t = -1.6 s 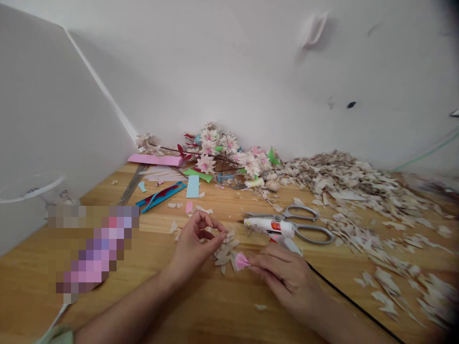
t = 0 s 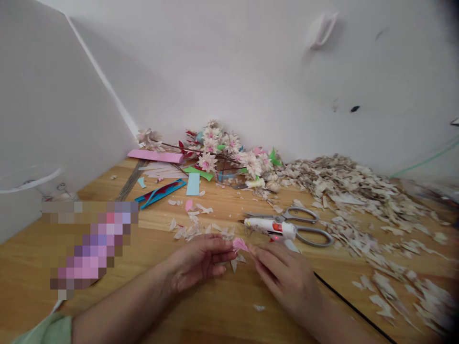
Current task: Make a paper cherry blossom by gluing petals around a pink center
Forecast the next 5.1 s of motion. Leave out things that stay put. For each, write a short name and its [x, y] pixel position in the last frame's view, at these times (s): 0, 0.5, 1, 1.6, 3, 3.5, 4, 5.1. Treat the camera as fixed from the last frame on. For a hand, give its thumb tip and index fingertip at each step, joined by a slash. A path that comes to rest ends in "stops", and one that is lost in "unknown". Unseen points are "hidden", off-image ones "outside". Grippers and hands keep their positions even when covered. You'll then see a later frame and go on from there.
pink paper flower center: [240, 246] [244, 242] [244, 244] [246, 241] [229, 228] stops
white hot glue gun: [274, 227] [274, 227] [274, 227] [274, 227] [297, 229] [285, 242] stops
left hand: [233, 244]/[227, 240] [230, 239]/[229, 238] [237, 248]/[229, 239] [241, 250]/[233, 238] [240, 239]/[234, 240] [241, 242]/[236, 241] stops
right hand: [258, 255]/[248, 253] [259, 254]/[251, 255] [261, 256]/[250, 255] [256, 255]/[252, 255] [279, 244]/[274, 239] [273, 257]/[259, 241] [271, 255]/[264, 248] [272, 256]/[264, 246]

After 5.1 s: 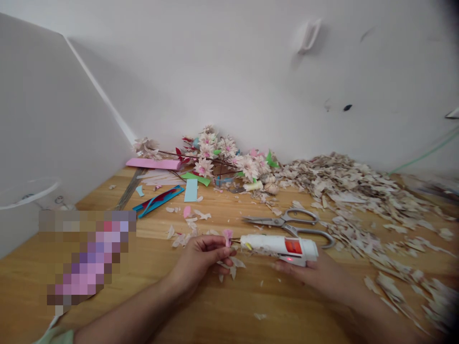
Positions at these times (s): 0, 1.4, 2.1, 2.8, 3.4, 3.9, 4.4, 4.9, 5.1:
pink paper flower center: [227, 237] [226, 235] [219, 230] [240, 243] [249, 245] [248, 244] [244, 243] [197, 207] [199, 209]
white hot glue gun: [281, 247] [283, 245] [282, 228] [274, 230] stops
small whitish petal: hidden hidden hidden [243, 255] [246, 253] [245, 252] [243, 252] [204, 214] [204, 214]
left hand: [239, 249]/[234, 249] [234, 247]/[225, 240] [229, 241]/[220, 236] [244, 252]/[220, 241] [255, 257]/[223, 244] [252, 257]/[224, 245] [250, 253]/[222, 242] [207, 215]/[184, 212] [207, 215]/[188, 209]
right hand: [270, 262]/[262, 252] [269, 260]/[267, 256] [272, 239]/[270, 233] [263, 258]/[281, 229] [251, 250]/[265, 227] [250, 249]/[265, 238] [246, 247]/[263, 238] [252, 257]/[245, 254] [247, 262]/[239, 256]

